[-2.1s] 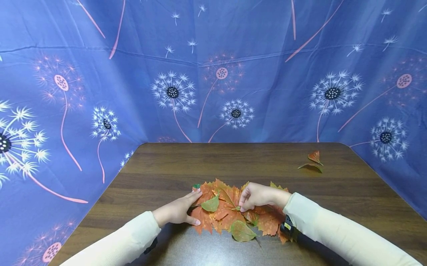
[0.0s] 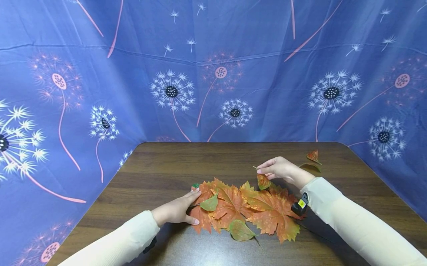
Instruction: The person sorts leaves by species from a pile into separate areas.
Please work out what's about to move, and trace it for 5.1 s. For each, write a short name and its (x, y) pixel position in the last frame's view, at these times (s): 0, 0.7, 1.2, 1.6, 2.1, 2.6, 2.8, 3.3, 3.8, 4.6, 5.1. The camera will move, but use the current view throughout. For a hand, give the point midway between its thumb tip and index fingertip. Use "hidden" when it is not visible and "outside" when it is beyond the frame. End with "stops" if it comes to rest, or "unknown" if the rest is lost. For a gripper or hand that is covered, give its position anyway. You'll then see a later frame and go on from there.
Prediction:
small orange leaf with green edge: (263, 182) (260, 174) (266, 165) (275, 158) (281, 155) (290, 155) (292, 156) stops
right hand: (262, 172) (266, 165) (275, 159) (286, 150) (293, 148) (303, 150) (305, 152) (307, 154) (317, 151) (316, 149) (307, 151)

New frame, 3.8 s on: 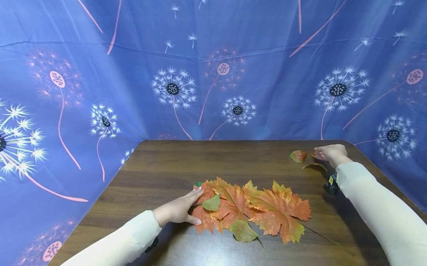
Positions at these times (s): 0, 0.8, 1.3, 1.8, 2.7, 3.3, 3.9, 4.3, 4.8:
right hand: (322, 151) (321, 148) (312, 151) (297, 153) (261, 190) (250, 215) (244, 241) (246, 242) (249, 241)

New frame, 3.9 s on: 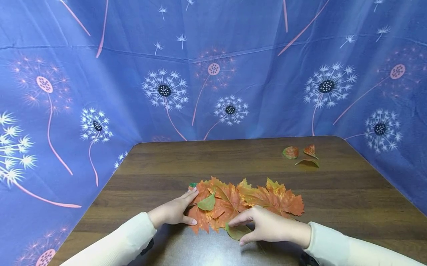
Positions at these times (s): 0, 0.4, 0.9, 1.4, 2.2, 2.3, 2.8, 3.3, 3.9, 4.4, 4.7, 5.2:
oval leaf, olive back and orange front: (237, 231) (236, 231) (232, 228) (233, 228) (238, 231) (237, 231) (238, 217) (241, 205) (249, 194) (255, 183) (259, 178) (274, 165)
right hand: (238, 238) (240, 239) (243, 238) (243, 234) (243, 231) (242, 228) (245, 212) (251, 202) (256, 190) (263, 183) (268, 178) (282, 164)

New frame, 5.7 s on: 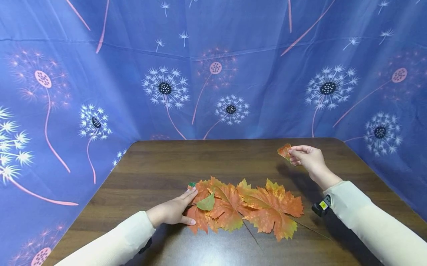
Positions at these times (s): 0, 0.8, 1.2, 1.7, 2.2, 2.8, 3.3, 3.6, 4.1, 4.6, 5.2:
oval leaf, olive back and orange front: (285, 152) (287, 150) (287, 153) (287, 156) (286, 158) (288, 161) stops
right hand: (294, 152) (296, 149) (296, 152) (296, 155) (295, 158) (298, 159) (303, 149) (300, 149) (268, 156) (255, 159) (240, 165)

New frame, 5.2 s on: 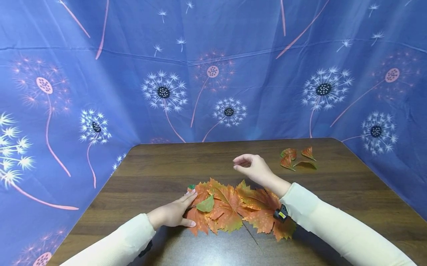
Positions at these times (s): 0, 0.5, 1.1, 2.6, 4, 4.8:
small leaf, light green back and orange front: (206, 205) (206, 205) (206, 205) (205, 199) (222, 171) (255, 151)
right hand: (238, 166) (221, 175) (208, 196) (212, 205) (229, 174) (261, 155)

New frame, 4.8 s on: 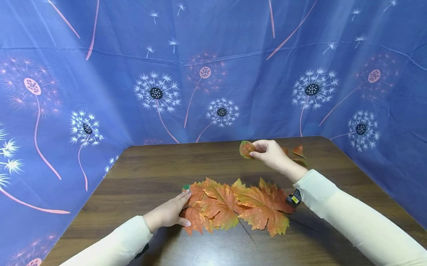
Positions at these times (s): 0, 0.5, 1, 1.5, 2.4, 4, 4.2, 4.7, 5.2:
small leaf, light green back and orange front: (248, 150) (279, 144) (298, 145) (306, 147) (312, 158) stops
right hand: (253, 153) (287, 146) (306, 146) (316, 150) (323, 161) (335, 152) (338, 152) (333, 151) (316, 150)

